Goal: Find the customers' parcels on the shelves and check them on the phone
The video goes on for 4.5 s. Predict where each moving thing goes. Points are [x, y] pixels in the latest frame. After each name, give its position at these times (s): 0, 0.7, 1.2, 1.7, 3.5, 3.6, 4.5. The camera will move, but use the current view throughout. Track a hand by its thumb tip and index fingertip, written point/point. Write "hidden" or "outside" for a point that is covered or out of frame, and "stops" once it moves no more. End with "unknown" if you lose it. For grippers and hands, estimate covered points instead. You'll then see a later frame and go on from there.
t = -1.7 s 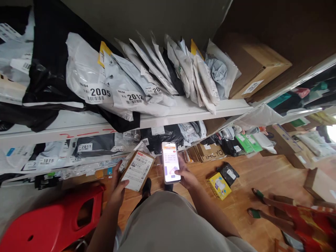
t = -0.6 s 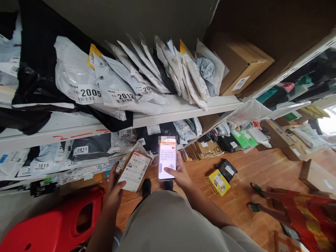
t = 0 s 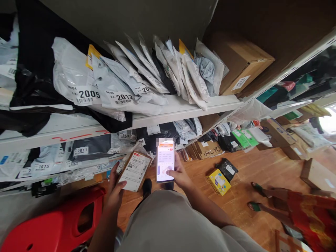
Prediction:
smartphone: [165, 160] [167, 165] [167, 163] [168, 165] [174, 145] [176, 143] outside
small brown cardboard parcel with white label: [135, 170] [135, 170] [135, 171] [134, 171] [115, 171] [122, 176] [169, 244]
black plastic mailer bag: [160, 134] [160, 134] [160, 134] [160, 134] [159, 139] [159, 140] outside
left hand: [125, 179]/[118, 163] [125, 179]/[118, 163] [125, 178]/[118, 162] [124, 180]/[117, 163] [106, 186]/[97, 173] [112, 195]/[96, 181] outside/[151, 214]
right hand: [166, 172]/[169, 152] [172, 154]/[169, 154] [172, 154]/[170, 151] [169, 150]/[169, 154] [171, 133]/[173, 136] [170, 128]/[172, 131] outside

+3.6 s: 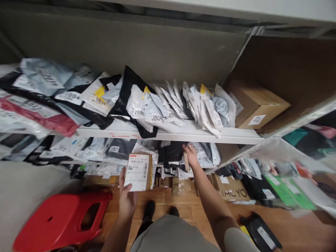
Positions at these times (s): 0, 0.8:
smartphone: [186, 161] outside
small brown cardboard parcel with white label: [139, 172] [160, 231]
black plastic mailer bag: [172, 153] outside
left hand: [129, 183]/[122, 169] [140, 251]/[153, 203]
right hand: [183, 146]/[185, 150] outside

